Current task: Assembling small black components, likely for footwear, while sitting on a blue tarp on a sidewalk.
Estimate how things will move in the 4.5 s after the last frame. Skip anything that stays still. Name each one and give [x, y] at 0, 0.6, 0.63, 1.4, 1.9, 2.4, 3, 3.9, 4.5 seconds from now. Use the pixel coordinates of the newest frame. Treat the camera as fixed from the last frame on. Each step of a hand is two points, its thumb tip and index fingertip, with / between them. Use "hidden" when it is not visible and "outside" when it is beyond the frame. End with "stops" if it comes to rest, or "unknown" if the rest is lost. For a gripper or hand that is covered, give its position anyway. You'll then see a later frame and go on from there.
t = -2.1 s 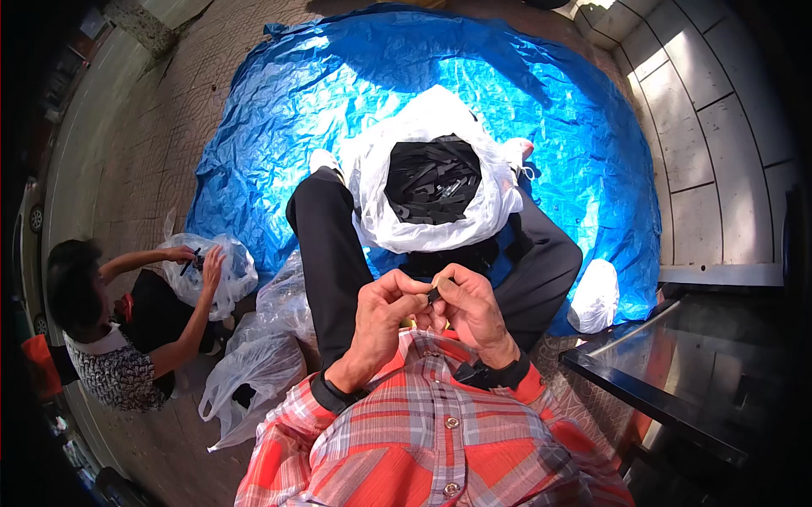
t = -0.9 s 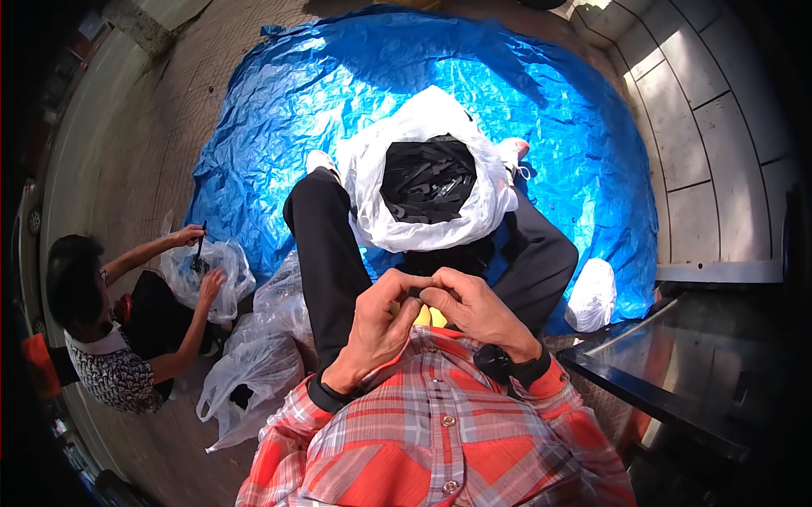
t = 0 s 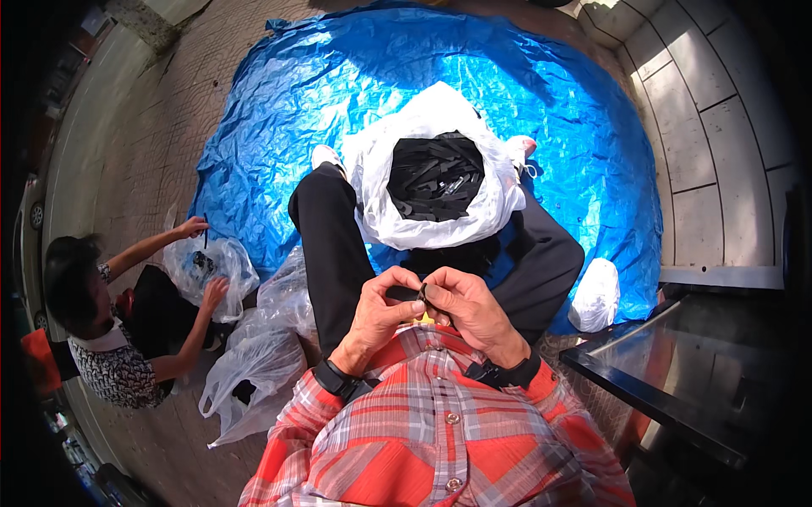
black strap with metal buckle: [414, 295] [418, 304] [416, 306] [445, 305] [492, 285] hidden hidden hidden hidden
left hand: [422, 304]/[417, 288] [430, 317]/[423, 297] [433, 319]/[427, 299] [439, 311]/[445, 302] [416, 288]/[419, 271] [380, 217]/[382, 209] [313, 306]/[318, 301] [308, 270]/[309, 268] [289, 290]/[293, 284]
right hand: [431, 290]/[423, 290] [437, 309]/[438, 290] [438, 310]/[439, 290] [452, 298]/[460, 280] [491, 277]/[488, 274] [497, 260]/[493, 258] [442, 255]/[439, 254] [480, 215]/[480, 216] [449, 174]/[443, 165]

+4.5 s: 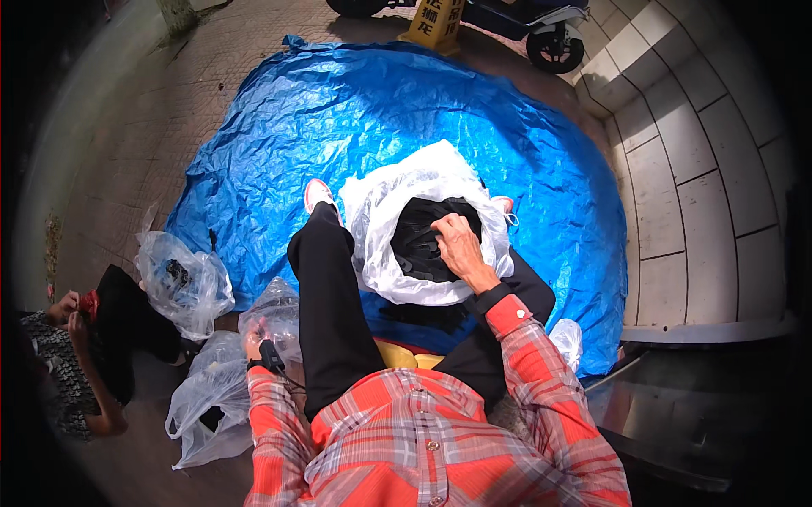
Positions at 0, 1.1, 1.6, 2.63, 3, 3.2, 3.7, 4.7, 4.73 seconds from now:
black strap: hidden [476, 268] [421, 297] [422, 325] [421, 343] [414, 341] [415, 346] [416, 324] [418, 326]
handful of small metal buckles: hidden [249, 376] [358, 332] [385, 326] [385, 331] [377, 330] [384, 335] [391, 335] [393, 337]
left hand: [258, 324]/[262, 319] [241, 366]/[246, 367] [370, 330]/[382, 318] [401, 333]/[402, 314] [403, 338]/[403, 321] [398, 340]/[399, 323] [410, 348]/[412, 332] [418, 333]/[411, 320] [419, 334]/[412, 321]
right hand: [441, 236]/[436, 227] [479, 259]/[469, 257] [430, 317]/[424, 279] [436, 342]/[433, 317] [438, 353]/[429, 338] [431, 353]/[421, 339] [424, 350]/[422, 354] [415, 330]/[425, 323] [420, 329]/[429, 323]

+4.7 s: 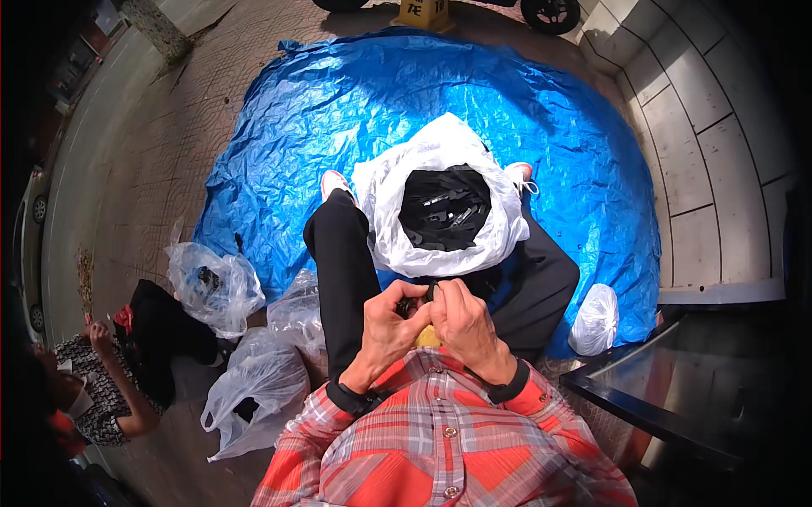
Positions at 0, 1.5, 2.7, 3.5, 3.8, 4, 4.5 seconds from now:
black strap: [429, 294] [444, 300] hidden [447, 287] [448, 304] stops
left hand: [431, 303]/[424, 291] [431, 302]/[438, 298] [436, 290]/[441, 294] [437, 294]/[441, 288] [436, 310]/[438, 304] stops
right hand: [429, 297]/[438, 291] [459, 287]/[448, 298] [442, 295]/[446, 291] [454, 274]/[451, 292] [456, 289]/[451, 304] [453, 290]/[454, 305] [450, 292]/[451, 305]

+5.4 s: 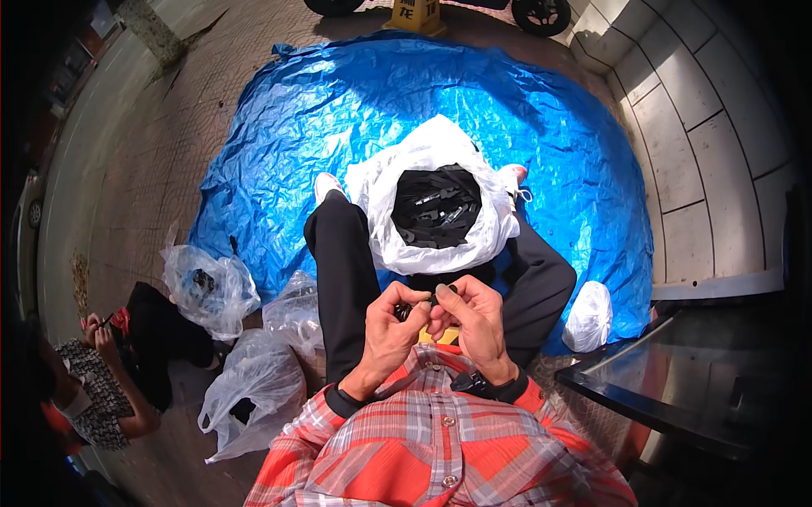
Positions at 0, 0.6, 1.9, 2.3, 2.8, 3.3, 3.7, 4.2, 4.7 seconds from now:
black strap: [436, 297] [431, 306] [417, 294] [422, 301] [428, 294] [434, 288] [488, 303] hidden hidden
handful of small metal buckles: [402, 311] [404, 314] [399, 304] [402, 309] [407, 308] [409, 300] [412, 317] [411, 322] [383, 318]
left hand: [427, 303]/[426, 300] [432, 310]/[439, 296] [432, 304]/[431, 293] [436, 308]/[433, 292] [440, 313]/[433, 304] [437, 290]/[436, 297] [416, 298]/[428, 298] [413, 300]/[415, 311] [391, 295]/[408, 300]
right hand: [444, 286]/[443, 301] [442, 320]/[450, 302] [442, 289]/[432, 293] [445, 296]/[444, 293] [441, 294]/[441, 304] [446, 299]/[445, 311] [487, 303]/[484, 297] [467, 229]/[463, 222] [449, 206]/[445, 199]

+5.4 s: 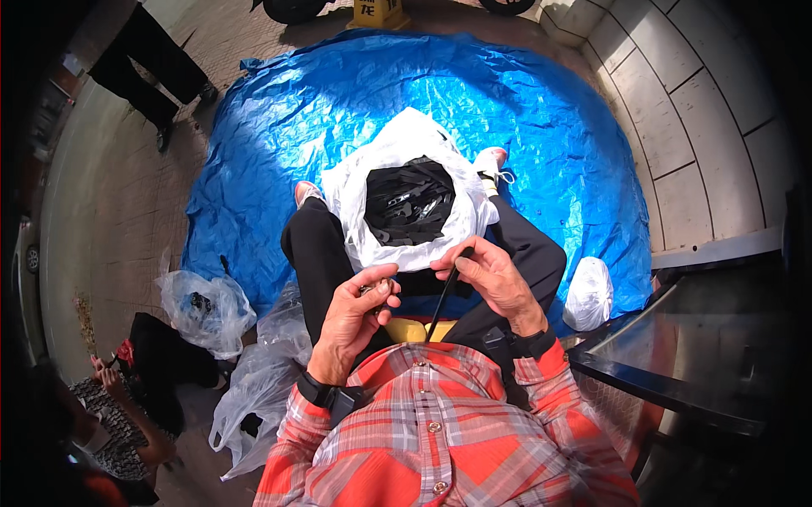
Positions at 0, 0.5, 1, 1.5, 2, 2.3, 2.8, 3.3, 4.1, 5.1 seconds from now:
black strap: [447, 289] [419, 281] [406, 309] [396, 306] [407, 292] [406, 290] [411, 287] [413, 292] [407, 292] [407, 299]
handful of small metal buckles: [378, 290] [371, 289] [374, 298] [361, 309] [367, 311] [375, 312] [375, 315] [375, 309] [377, 310] hidden
left hand: [385, 284]/[393, 268] [382, 286]/[385, 271] [389, 297]/[396, 283] [387, 309]/[389, 292] [399, 304]/[392, 289] [407, 302]/[399, 292] [411, 304]/[402, 295] [399, 295]/[400, 288] [404, 295]/[405, 288] [371, 288]/[390, 284]
right hand: [453, 268]/[444, 253] [430, 292]/[418, 272] [415, 307]/[407, 303] [415, 310]/[414, 314] [412, 298]/[423, 280] [401, 289]/[413, 286] [407, 280]/[411, 291] [411, 284]/[413, 296] [407, 295]/[414, 295] [417, 305]/[422, 317]

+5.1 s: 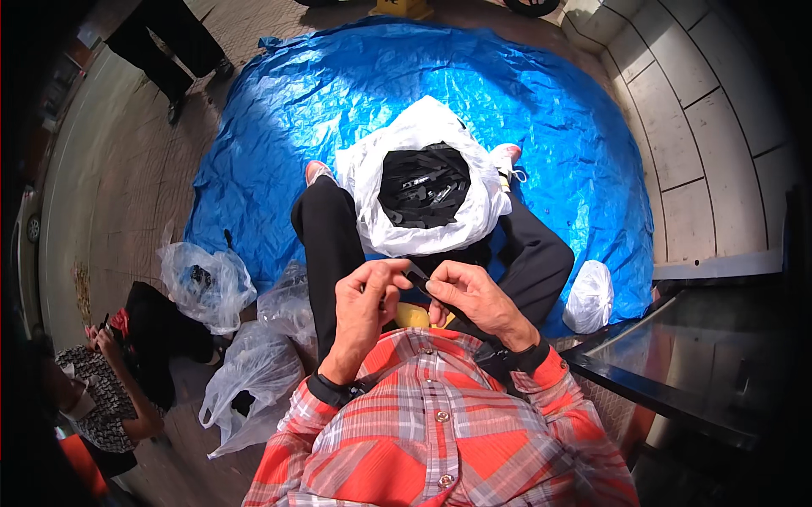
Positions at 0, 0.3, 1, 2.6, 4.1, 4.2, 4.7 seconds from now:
black strap: [420, 279] [399, 286] [404, 288] [482, 289] hidden hidden hidden
black strap: hidden hidden hidden hidden [479, 257] [449, 269] [426, 283]
handful of small metal buckles: hidden hidden [386, 296] [395, 293] [402, 295] [407, 280] [394, 279]
left hand: [385, 264]/[403, 263] [410, 294]/[415, 275] [418, 293]/[418, 282] [397, 274]/[409, 272] [414, 288]/[425, 278] [416, 272]/[424, 265] [409, 282]/[414, 266]
right hand: [430, 286]/[434, 298] [425, 286]/[420, 297] [429, 282]/[426, 283] [484, 273]/[479, 271] [478, 257]/[473, 265] [459, 272]/[456, 250] [437, 292]/[428, 286]

